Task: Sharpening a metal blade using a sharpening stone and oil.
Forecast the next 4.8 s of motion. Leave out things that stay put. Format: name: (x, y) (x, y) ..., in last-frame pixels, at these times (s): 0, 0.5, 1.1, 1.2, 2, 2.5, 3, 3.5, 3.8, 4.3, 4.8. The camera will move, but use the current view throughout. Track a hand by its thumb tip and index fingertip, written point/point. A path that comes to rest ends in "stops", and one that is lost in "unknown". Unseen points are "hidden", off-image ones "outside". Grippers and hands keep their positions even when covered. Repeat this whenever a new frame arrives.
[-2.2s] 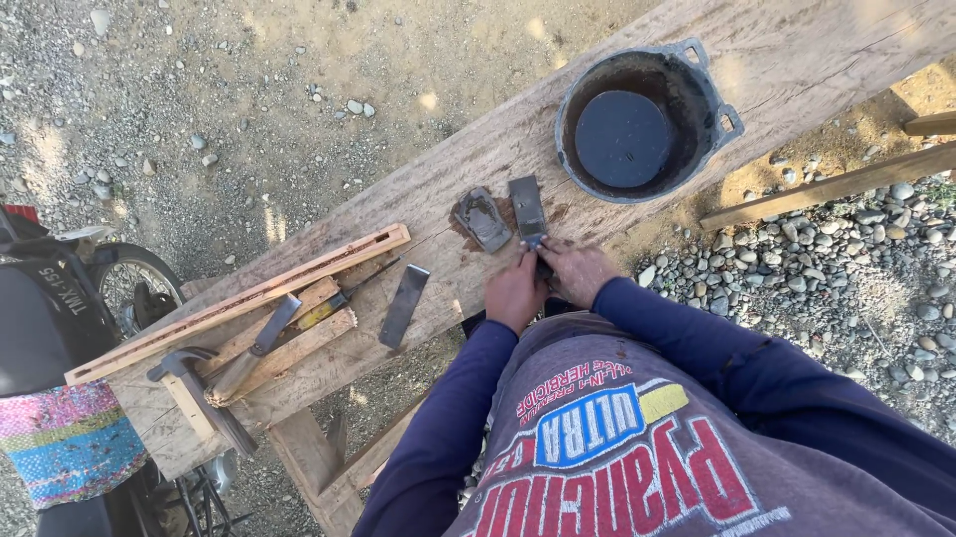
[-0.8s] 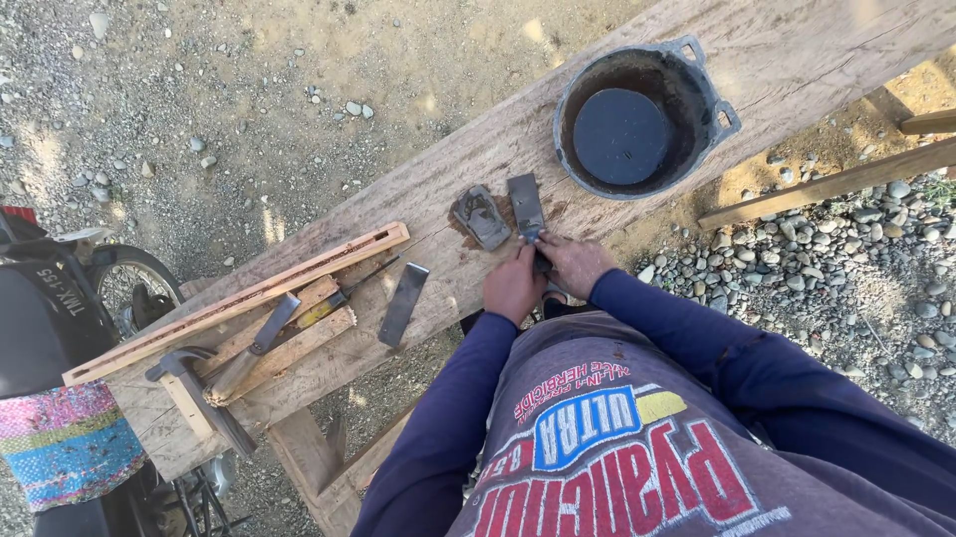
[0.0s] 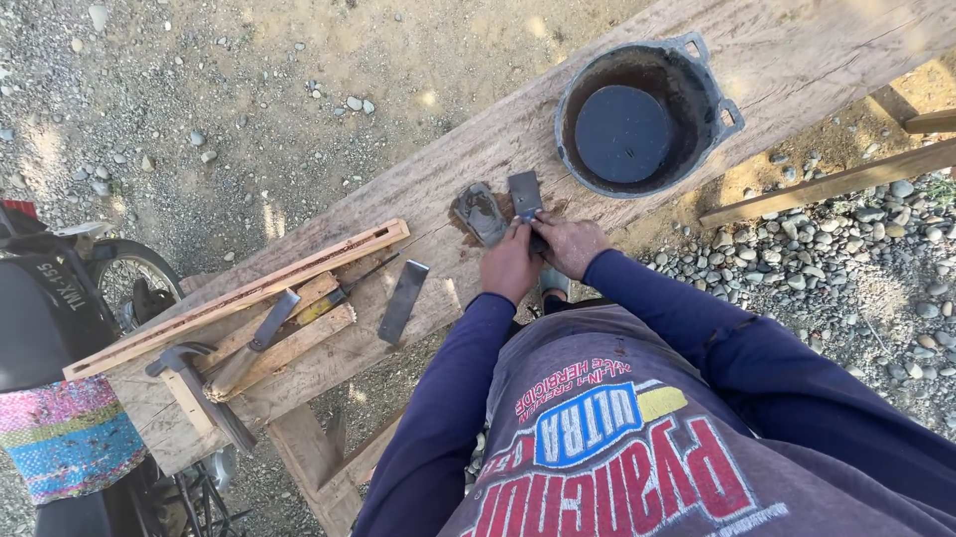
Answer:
short metal plane blade: (535, 234) (535, 232) (536, 231) (537, 242) (537, 251) (536, 239) (540, 261) (527, 280) (529, 281) (524, 281) (525, 289)
left hand: (537, 256)/(525, 225) (536, 254)/(527, 225) (538, 255)/(530, 224) (538, 264)/(529, 233) (538, 272)/(531, 249) (517, 245)/(514, 230) (508, 278)/(527, 273) (498, 299)/(517, 294) (496, 299)/(516, 292) (490, 293)/(513, 285) (496, 297)/(517, 294)
right hand: (544, 254)/(533, 220) (547, 254)/(537, 219) (548, 253)/(539, 219) (547, 259)/(537, 225) (551, 278)/(540, 239) (558, 262)/(562, 210) (577, 300)/(543, 253) (562, 282)/(534, 272) (592, 231)/(535, 262) (574, 273)/(536, 265) (566, 289)/(534, 271)

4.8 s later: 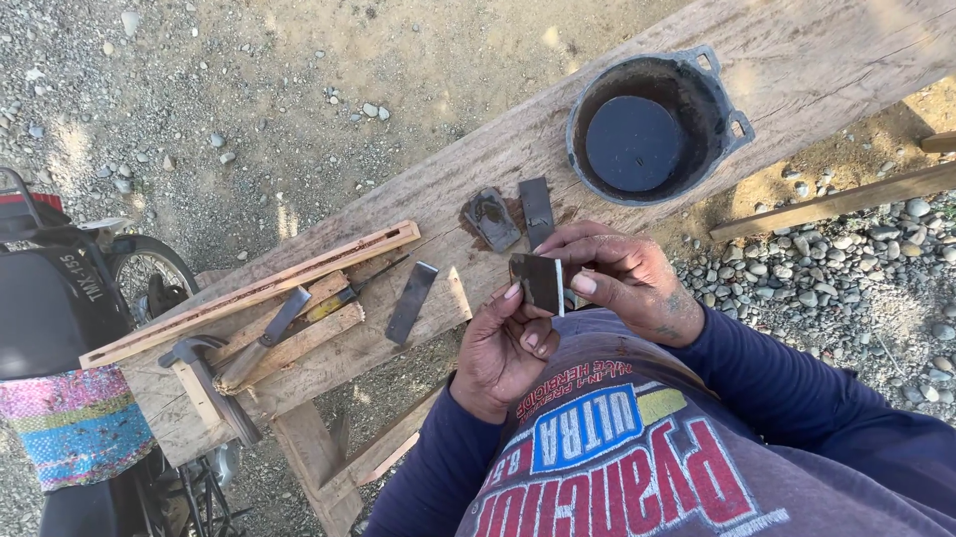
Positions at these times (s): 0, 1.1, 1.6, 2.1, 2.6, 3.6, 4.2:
short metal plane blade: (538, 282) (545, 286) (547, 294) (550, 308) (549, 316) (450, 290) (456, 293)
left hand: (507, 290)/(529, 288) (534, 314)/(566, 297) (543, 317)/(568, 322) (537, 311)/(567, 326) (538, 320)/(572, 330) (453, 305)/(455, 307) (457, 303)/(461, 306)
right hand: (579, 282)/(547, 264) (536, 323)/(525, 240) (533, 328)/(532, 274) (538, 305)/(545, 287) (542, 283)/(552, 292) (572, 287)/(591, 290) (620, 290)/(622, 303)

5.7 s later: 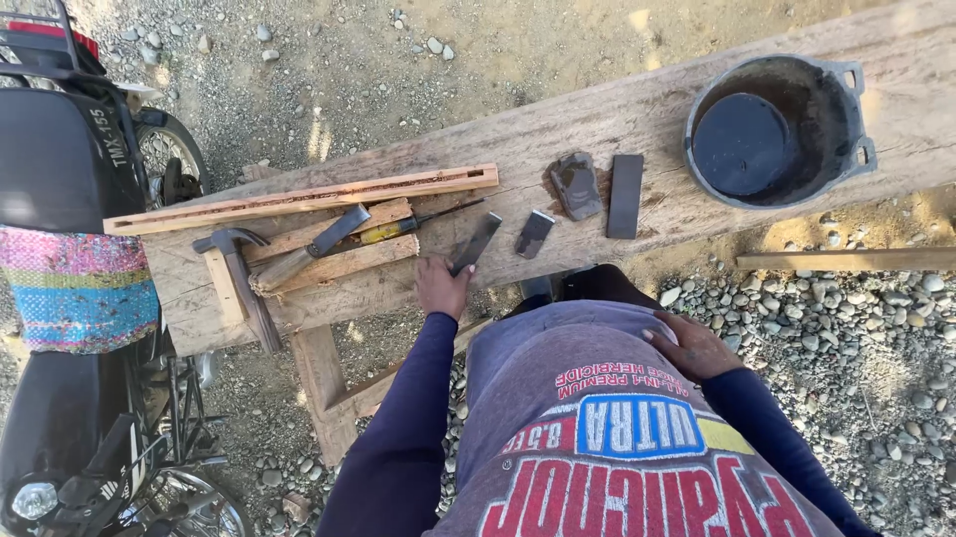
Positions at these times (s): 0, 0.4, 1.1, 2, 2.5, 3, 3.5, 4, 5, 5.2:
long metal plane blade: (475, 245) (506, 242) (646, 265) (663, 298) (656, 297) (653, 329) (639, 350) (643, 332) (620, 387) (619, 387)
left hand: (470, 269)/(444, 264) (505, 272)/(490, 266) (630, 302)/(635, 246) (642, 323)/(646, 292) (633, 321)/(637, 292) (627, 327)/(618, 312) (626, 331)/(608, 313) (633, 328)/(618, 302) (588, 298)/(612, 285) (588, 298)/(611, 284)
right hand: (649, 334)/(657, 313) (580, 292)/(577, 265) (673, 261)/(681, 227) (797, 311)/(700, 283) (767, 298)/(681, 281) (728, 357)/(654, 331) (725, 430)/(648, 350) (771, 388)/(650, 325) (668, 436)/(615, 363) (646, 448)/(613, 360)

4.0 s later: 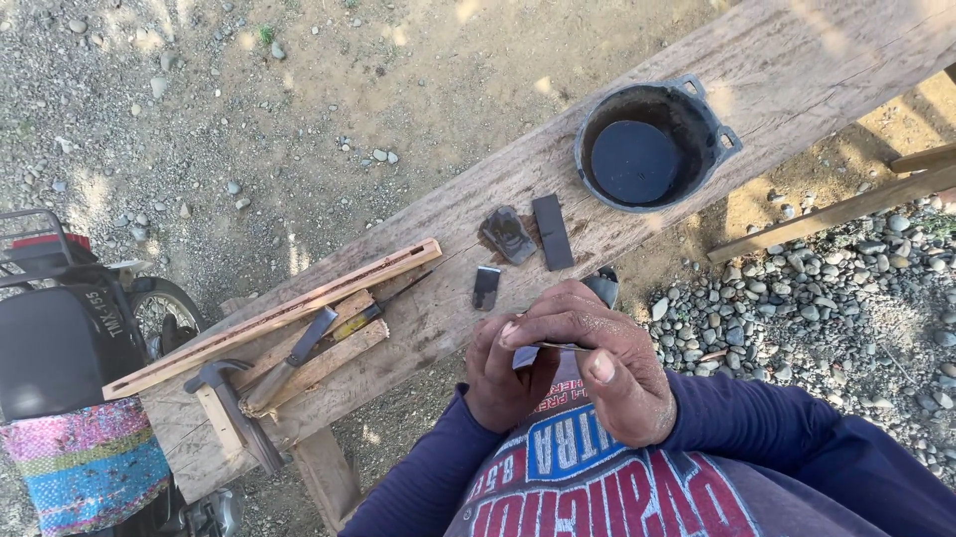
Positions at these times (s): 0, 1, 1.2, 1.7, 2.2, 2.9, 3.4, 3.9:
long metal plane blade: (553, 346) (549, 401) (548, 400) (547, 371) (523, 334) (554, 245) (583, 219) (573, 239)
left hand: (552, 346)/(518, 326) (508, 330)/(529, 313) (509, 331)/(527, 313) (540, 340)/(506, 315) (503, 326)/(467, 309) (554, 260)/(518, 248) (583, 244)/(546, 220) (570, 266)/(542, 232)
right hand: (596, 356)/(519, 335) (535, 422)/(491, 375) (524, 439)/(487, 372) (506, 407)/(482, 362) (480, 356)/(461, 345) (557, 230)/(537, 253) (590, 182)/(570, 210) (595, 199)/(569, 221)

